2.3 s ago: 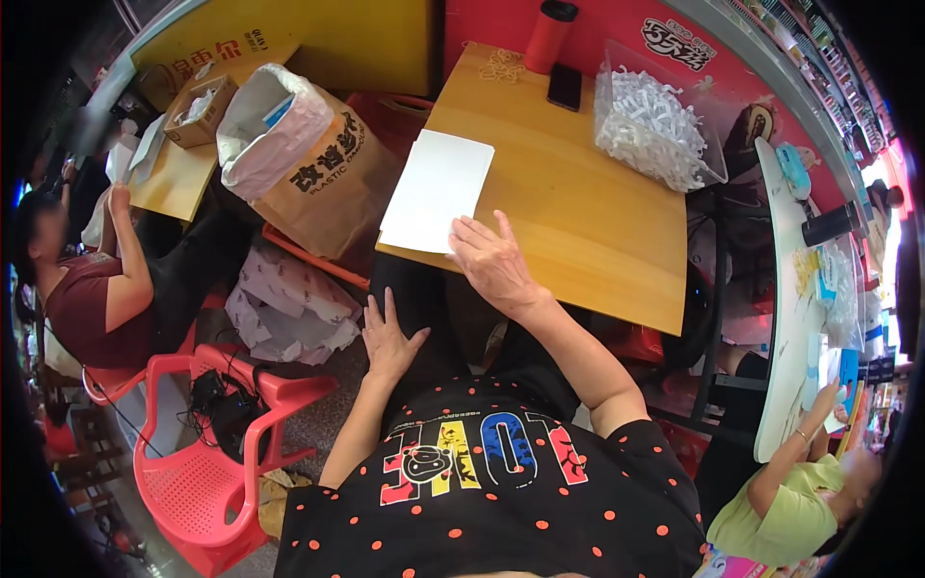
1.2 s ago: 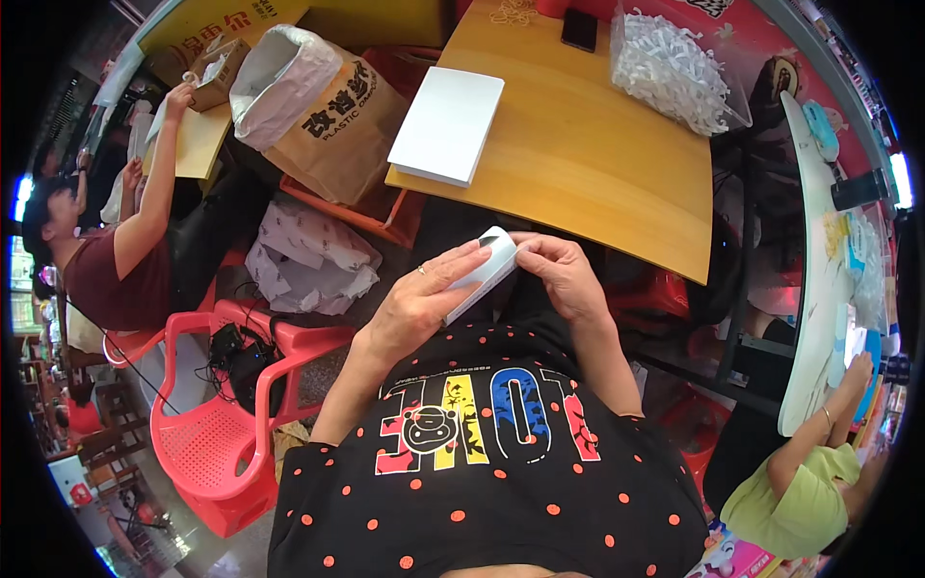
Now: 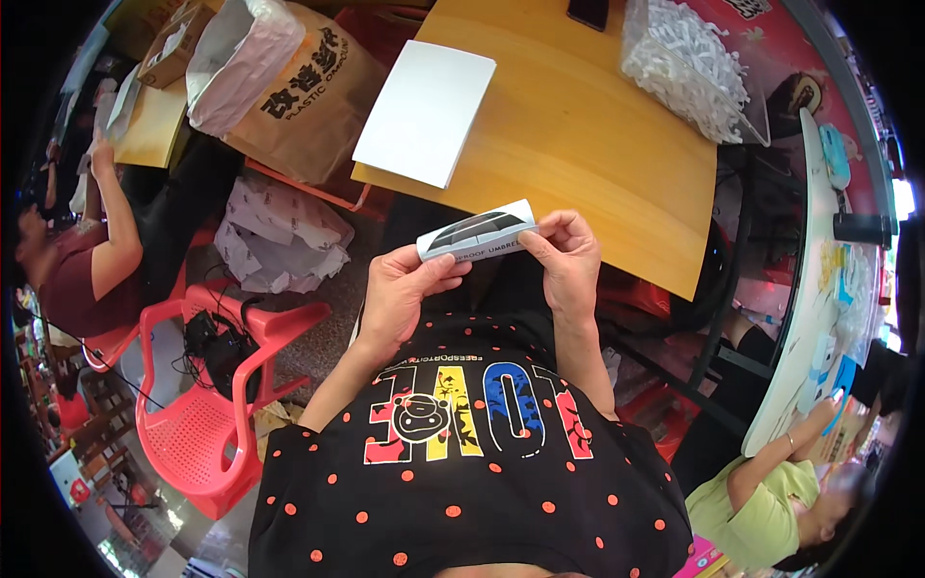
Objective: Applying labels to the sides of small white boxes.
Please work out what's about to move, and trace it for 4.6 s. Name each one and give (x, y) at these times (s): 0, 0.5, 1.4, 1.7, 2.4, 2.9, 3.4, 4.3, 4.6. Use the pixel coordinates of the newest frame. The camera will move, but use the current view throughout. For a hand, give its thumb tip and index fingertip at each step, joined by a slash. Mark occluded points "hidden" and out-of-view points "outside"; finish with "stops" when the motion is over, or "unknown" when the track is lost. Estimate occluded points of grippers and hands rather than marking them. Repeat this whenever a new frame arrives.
white printed umbrella label sheet: (477, 234) (469, 240) (466, 247) (464, 251) (458, 259) (452, 250) (448, 240) (444, 220) (446, 222)
left hand: (447, 254)/(458, 244) (435, 249)/(449, 245) (431, 251)/(457, 247) (452, 265)/(462, 253) (437, 264)/(449, 257) (435, 262)/(446, 254) (441, 264)/(448, 248) (443, 246)/(448, 227) (446, 249)/(446, 229)
right hand: (525, 232)/(534, 229) (516, 237)/(517, 230) (511, 247)/(509, 241) (508, 252)/(507, 248) (498, 265)/(499, 265) (503, 269)/(508, 257) (497, 265)/(501, 258) (497, 244)/(503, 236) (500, 239)/(504, 235)

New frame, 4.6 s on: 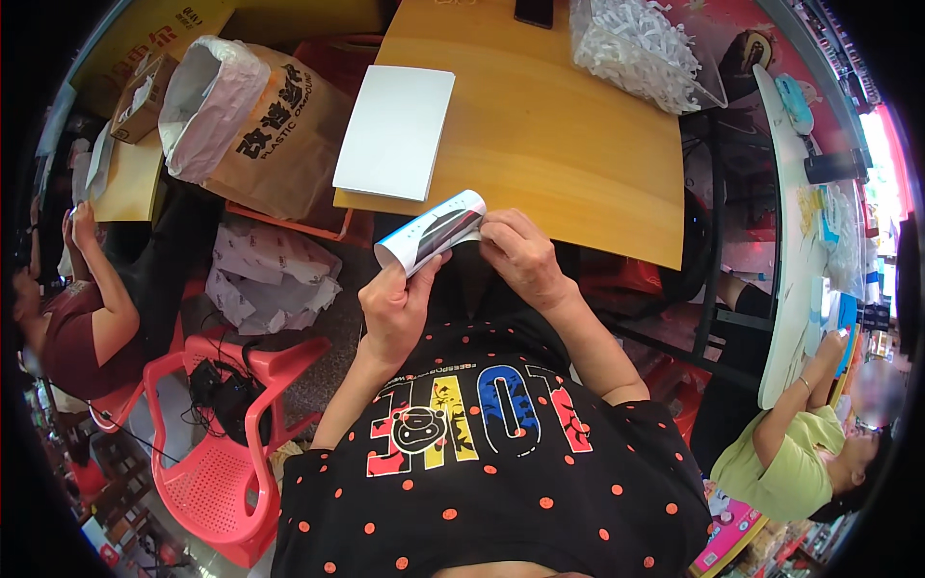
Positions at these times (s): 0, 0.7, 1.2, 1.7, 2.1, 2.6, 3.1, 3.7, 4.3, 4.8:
white printed umbrella label sheet: (431, 233) (431, 240) (434, 247) (445, 252) (448, 247) (453, 249) (424, 224) (433, 224) (438, 219) (454, 220)
white adhesive backing strip: hidden hidden hidden (494, 255) (486, 251) (576, 164) hidden hidden hidden hidden
left hand: (435, 258)/(432, 240) (429, 266)/(427, 248) (431, 274)/(428, 256) (439, 279)/(435, 261) (442, 273)/(440, 252) (440, 273)/(444, 254) (400, 236)/(413, 227) (414, 236)/(426, 225) (423, 233)/(431, 221) (427, 221)/(441, 220)
right hand: (484, 242)/(488, 236) (494, 235)/(490, 230) (486, 247)/(486, 249) (508, 265)/(510, 266) (491, 260)/(494, 247) (627, 160)/(630, 153) (587, 121)/(587, 117) (490, 210)/(492, 191) (461, 223)/(460, 211) (488, 214)/(476, 212)

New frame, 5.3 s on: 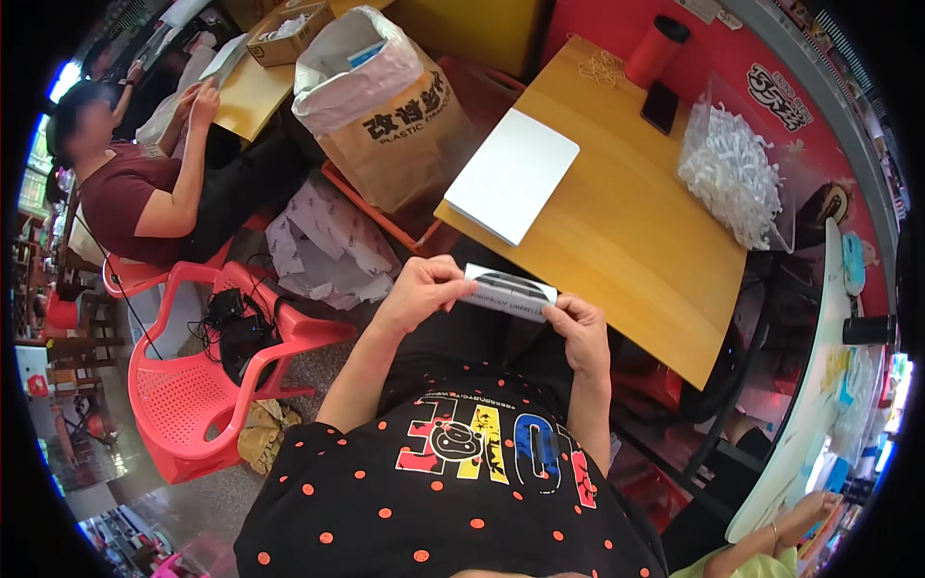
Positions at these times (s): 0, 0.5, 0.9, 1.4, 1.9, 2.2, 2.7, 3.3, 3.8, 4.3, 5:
white printed umbrella label sheet: (509, 292) (332, 101) (363, 57) (363, 57) (363, 57) (363, 57) hidden hidden hidden hidden hidden
white printed umbrella label sheet: (513, 175) (513, 175) (513, 175) (513, 174) (509, 179) (468, 302) (508, 318) (515, 297) (513, 292) (507, 294) (503, 295)
left hand: (473, 284)/(464, 296) (297, 126)/(301, 139) (347, 117)/(331, 106) (468, 331)/(445, 282) (442, 253)/(462, 256) (441, 255)/(464, 237) (475, 334)/(501, 332) (480, 313)/(492, 310) (487, 309)/(497, 296) (481, 300)/(493, 295) (480, 298)/(499, 296)
right hand: (548, 309)/(544, 309) (560, 299)/(546, 295) (544, 293)/(546, 280) (518, 241)/(519, 226) (528, 253)/(525, 238) (516, 358)/(516, 347) (549, 306)/(544, 304) (555, 305)/(558, 302) (551, 303)/(560, 303) (546, 303)/(550, 301) (541, 300)/(540, 296)

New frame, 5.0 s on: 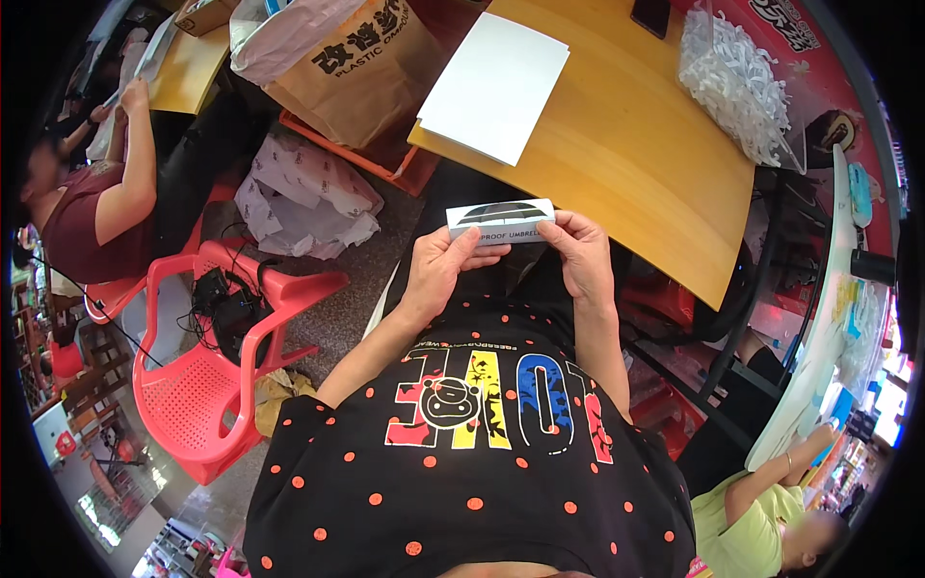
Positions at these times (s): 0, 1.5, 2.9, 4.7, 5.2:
left hand: (474, 229)/(495, 224) (481, 239)/(483, 222) (494, 240)/(491, 221) (470, 260)/(479, 241) (474, 252)/(480, 234)
right hand: (544, 223)/(542, 218) (540, 241)/(546, 236) (548, 230)/(554, 223) (544, 237)/(546, 240) (563, 244)/(563, 238)

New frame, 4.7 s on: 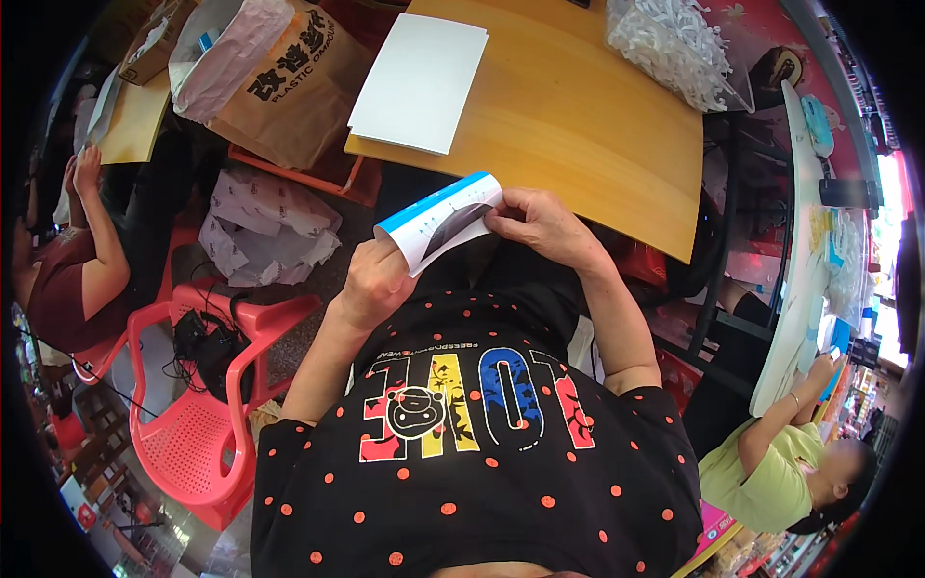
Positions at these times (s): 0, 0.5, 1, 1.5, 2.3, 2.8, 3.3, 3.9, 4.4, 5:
white printed umbrella label sheet: (439, 221) (435, 214) (445, 211) (447, 208) (446, 185) (442, 193) (443, 208) (426, 254) (143, 83) hidden
white adhesive backing strip: hidden (495, 213) (443, 262) (739, 11) hidden hidden hidden hidden hidden hidden
left hand: (420, 255)/(424, 234) (423, 246)/(424, 227) (432, 244)/(434, 221) (434, 231)/(440, 211) (425, 192)/(439, 188) (425, 202)/(436, 196) (446, 221)/(438, 211) (389, 266)/(393, 270) (128, 115)/(136, 121) (329, 210)/(331, 198)
right hand: (490, 219)/(495, 223) (508, 221)/(507, 215) (465, 292)/(458, 284) (761, 35)/(758, 36) (507, 189)/(513, 191) (484, 199)/(481, 189) (472, 219)/(469, 205) (474, 260)/(481, 263) (496, 209)/(482, 207) (445, 154)/(443, 124)

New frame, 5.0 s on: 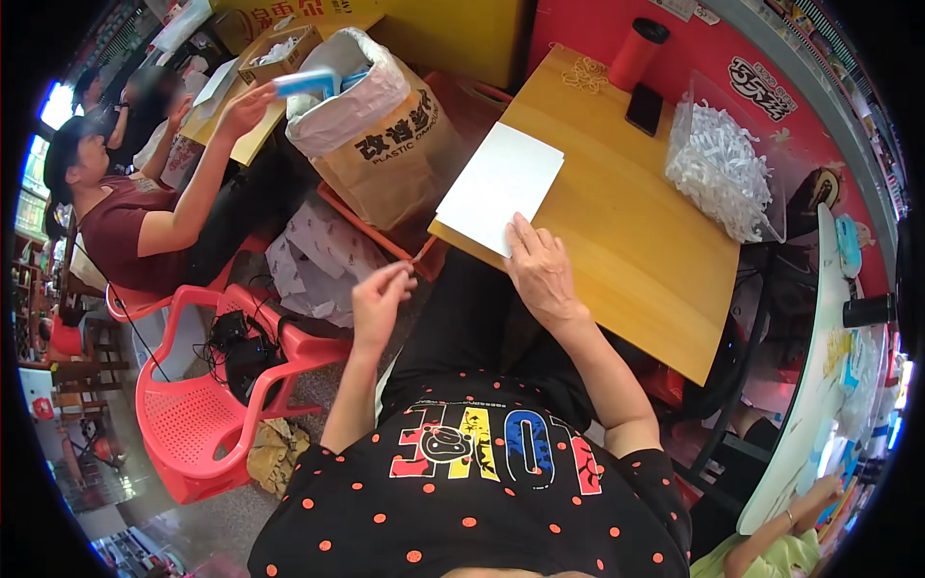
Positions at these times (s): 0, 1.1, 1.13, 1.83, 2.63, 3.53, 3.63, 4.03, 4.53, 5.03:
white printed umbrella label sheet: (500, 188) (504, 299) (506, 303) (516, 308) (513, 292) (508, 299) (508, 300) (512, 301) (507, 302) (504, 302)
left hand: (403, 275)/(407, 265) (473, 300)/(488, 277) (472, 301)/(489, 281) (477, 317)/(501, 312) (489, 310)/(501, 296) (482, 305)/(494, 299) stops
right hand: (511, 255)/(514, 230) (560, 337)/(561, 329) (563, 333)/(563, 326) (557, 299)/(553, 291) (556, 295)/(563, 298) (549, 303)/(545, 297) (550, 303)/(546, 297) (553, 305)/(551, 297) (548, 307)/(546, 299) (539, 308)/(536, 298)

